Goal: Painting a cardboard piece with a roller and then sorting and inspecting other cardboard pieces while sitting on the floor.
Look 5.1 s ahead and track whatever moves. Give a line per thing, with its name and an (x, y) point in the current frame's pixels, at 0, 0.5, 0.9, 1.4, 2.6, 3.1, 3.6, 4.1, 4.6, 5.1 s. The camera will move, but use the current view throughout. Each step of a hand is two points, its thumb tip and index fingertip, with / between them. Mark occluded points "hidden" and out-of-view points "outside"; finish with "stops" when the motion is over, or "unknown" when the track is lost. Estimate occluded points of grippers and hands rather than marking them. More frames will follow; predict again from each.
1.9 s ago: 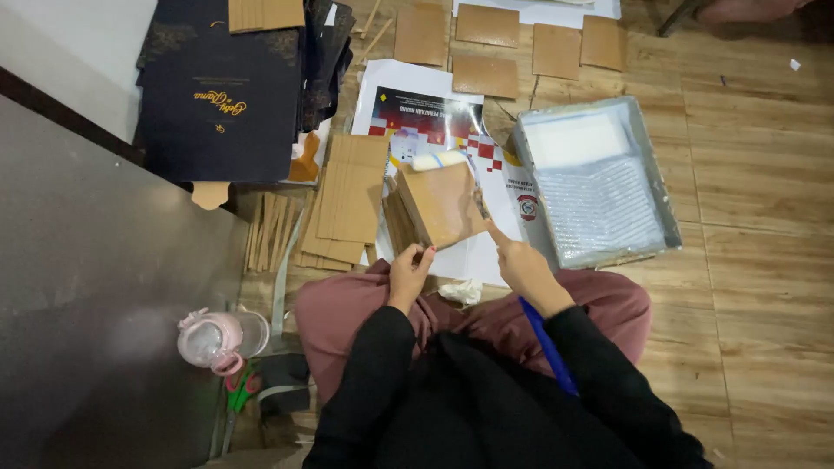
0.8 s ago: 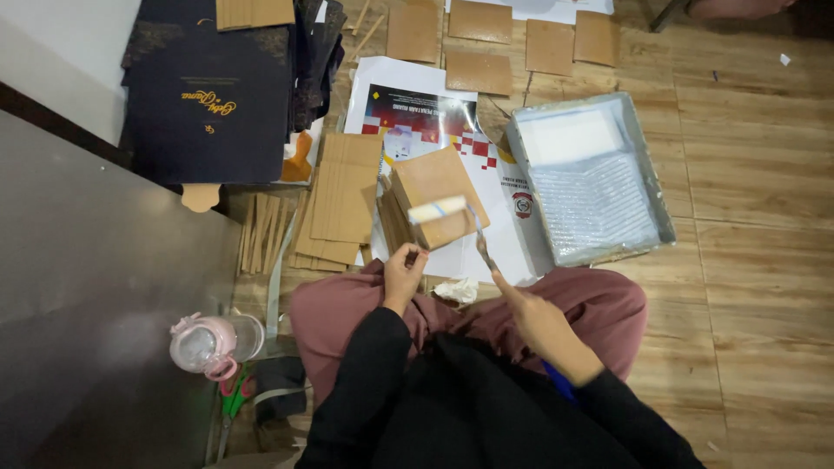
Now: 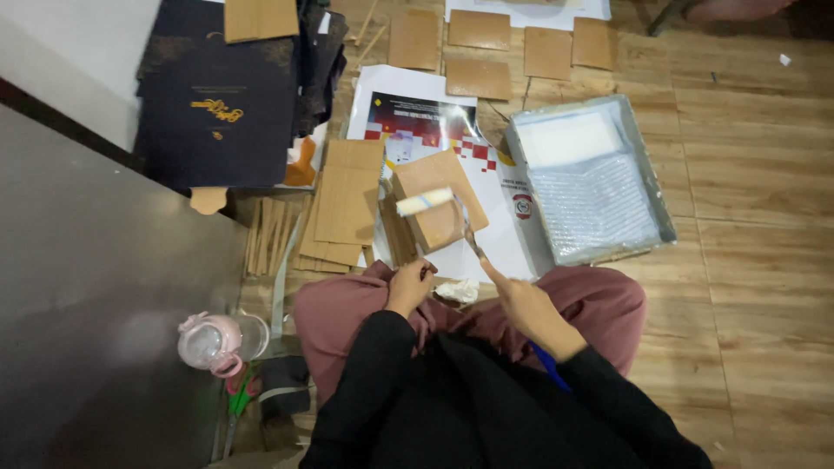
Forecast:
paint roller with blue handle: (490, 270) (481, 257) (486, 275) (478, 256) (509, 216) (546, 306) (522, 297) (478, 222) (530, 287) (507, 223)
right hand: (503, 292)/(482, 263) (492, 272)/(470, 241) (502, 297)/(479, 263) (489, 266)/(468, 237) (509, 222)/(494, 197) (561, 331)/(538, 297) (533, 316)/(509, 284) (475, 222)/(461, 201) (541, 305)/(519, 276) (503, 224)/(487, 201)

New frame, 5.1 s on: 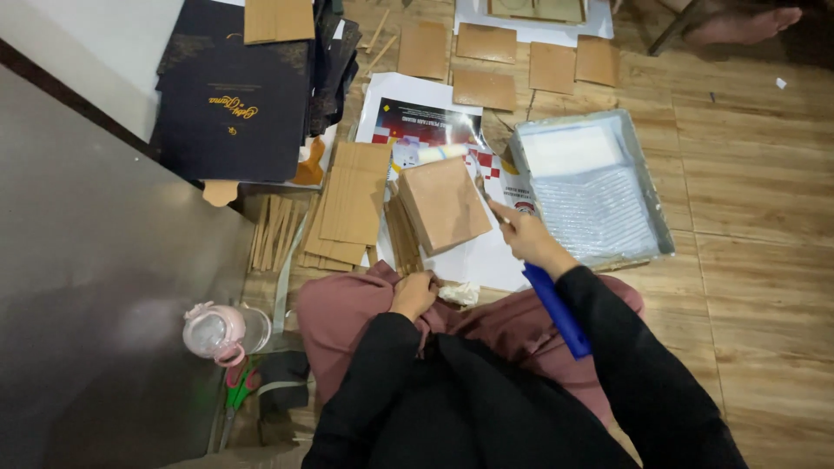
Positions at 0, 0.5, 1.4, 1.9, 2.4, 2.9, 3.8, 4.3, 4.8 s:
paint roller with blue handle: (509, 227) (541, 305) (503, 279) (643, 269) (615, 266) stops
plain cardboard piece: (447, 205) (447, 205) (447, 205) (447, 205) (445, 203) (450, 199) (447, 213) (451, 237) (459, 237)
left hand: (433, 286)/(436, 287) (434, 284)/(437, 286) (432, 283)/(434, 285) (412, 258)/(408, 234) (426, 257)/(416, 236) (430, 262)/(419, 241) (426, 278)/(420, 258) (426, 308)/(424, 283) (423, 304)/(424, 280)
right hand: (505, 228)/(490, 206) (551, 328)/(530, 298) (519, 301)/(494, 269) (648, 277)/(647, 256) (606, 243)/(598, 234) (504, 226)/(496, 219) (492, 247)/(490, 240) (495, 269)/(490, 266) (503, 273)/(499, 268)

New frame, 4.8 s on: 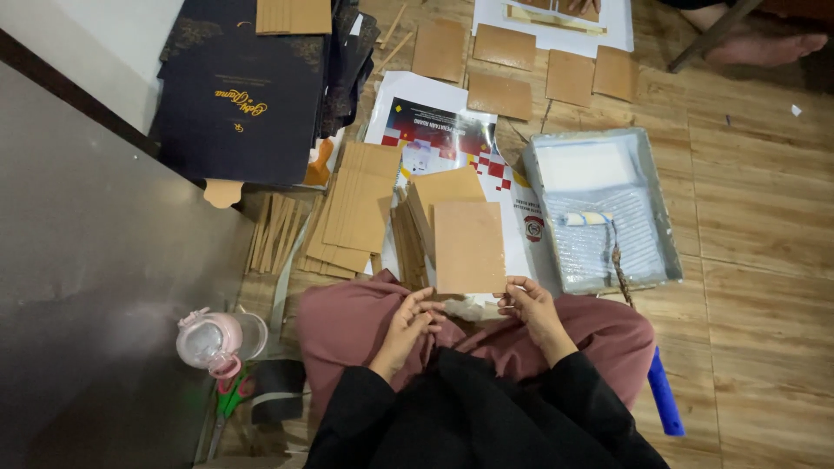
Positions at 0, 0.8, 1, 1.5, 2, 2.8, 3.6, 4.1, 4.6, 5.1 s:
plain cardboard piece: (469, 248) (435, 87) (426, 103) stops
left hand: (428, 314)/(430, 289) (412, 288)/(436, 274) (410, 286)/(436, 273) (412, 290)/(435, 277) (431, 300)/(425, 305) (437, 308)/(443, 305) (444, 321)/(439, 323) (434, 304)/(440, 306) (433, 312)/(429, 316) (440, 318)/(437, 318)
right hand: (510, 287)/(507, 281) (511, 132)/(506, 125) (538, 177)/(535, 173) (628, 245)/(625, 233) (518, 271)/(509, 263) (498, 286)/(491, 283) (493, 290)/(487, 286) (498, 290)/(493, 288) stops

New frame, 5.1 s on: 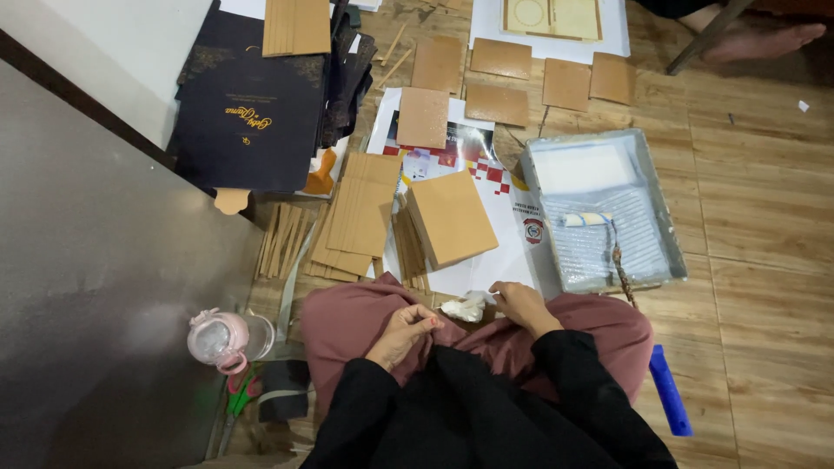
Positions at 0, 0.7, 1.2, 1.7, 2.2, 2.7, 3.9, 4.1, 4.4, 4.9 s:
scored cardboard piece: (361, 218) (361, 218) (361, 218) (359, 217) (361, 218) (360, 217) (408, 210) (455, 226) (472, 232) (459, 224)
left hand: (438, 321)/(435, 321) (407, 277)/(412, 287) (358, 237)/(336, 225) (384, 249)/(383, 237) (381, 262)/(380, 242) (381, 259)/(377, 243) (400, 281)/(381, 264) (404, 283)/(394, 261) (403, 290)/(397, 263) (402, 290)/(401, 266)
right hand: (499, 296)/(495, 293) (498, 297)/(495, 293) (498, 299)/(495, 296) (489, 300)/(484, 297) (483, 305)/(479, 302) (399, 260)/(400, 253) (444, 237)/(445, 228) (494, 242)/(491, 234) (510, 245)/(509, 237) (499, 246)/(503, 239)

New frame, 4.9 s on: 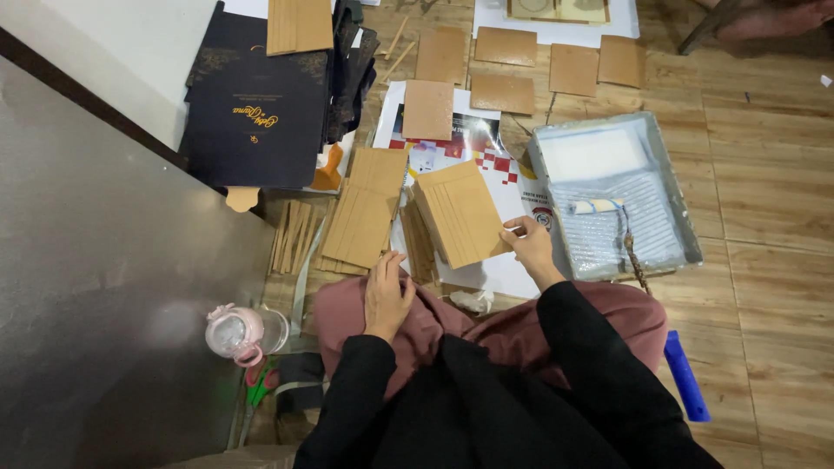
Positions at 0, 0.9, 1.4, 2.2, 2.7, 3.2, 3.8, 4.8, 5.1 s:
left hand: (408, 281)/(405, 257) (459, 284)/(426, 229) (464, 271)/(432, 225) (463, 260)/(432, 215) (462, 258)/(432, 215) (472, 262)/(431, 221) (401, 185)/(417, 200) (405, 185)/(425, 209) (415, 184)/(430, 213)
right hand: (505, 235)/(509, 228) (513, 229)/(510, 228) (493, 254)/(508, 224) (488, 252)/(507, 221) (489, 249)/(505, 220) (489, 247)/(505, 215) (512, 178)/(492, 188) (521, 186)/(494, 198) (516, 201)/(489, 208)

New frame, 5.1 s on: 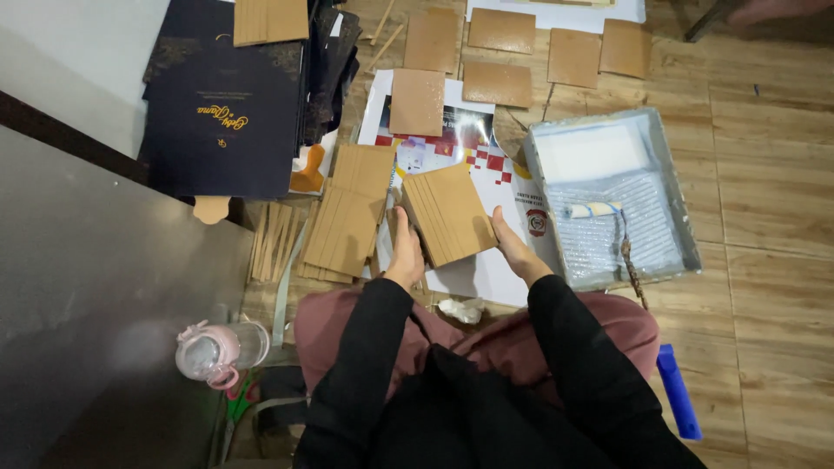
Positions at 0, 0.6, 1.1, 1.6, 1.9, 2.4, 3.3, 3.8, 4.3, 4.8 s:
left hand: (394, 190)/(413, 216) (401, 212)/(415, 234) (379, 237)/(410, 239) (379, 232)/(416, 232) (393, 251)/(400, 249) (440, 288)/(418, 248) (443, 293)/(420, 250) (442, 294)/(421, 250) (441, 293)/(421, 250) (440, 286)/(417, 246)
right hand: (504, 206)/(476, 211) (502, 229)/(483, 234) (521, 236)/(488, 227) (511, 237)/(487, 232) (497, 249)/(492, 229) (485, 262)/(494, 233) stops

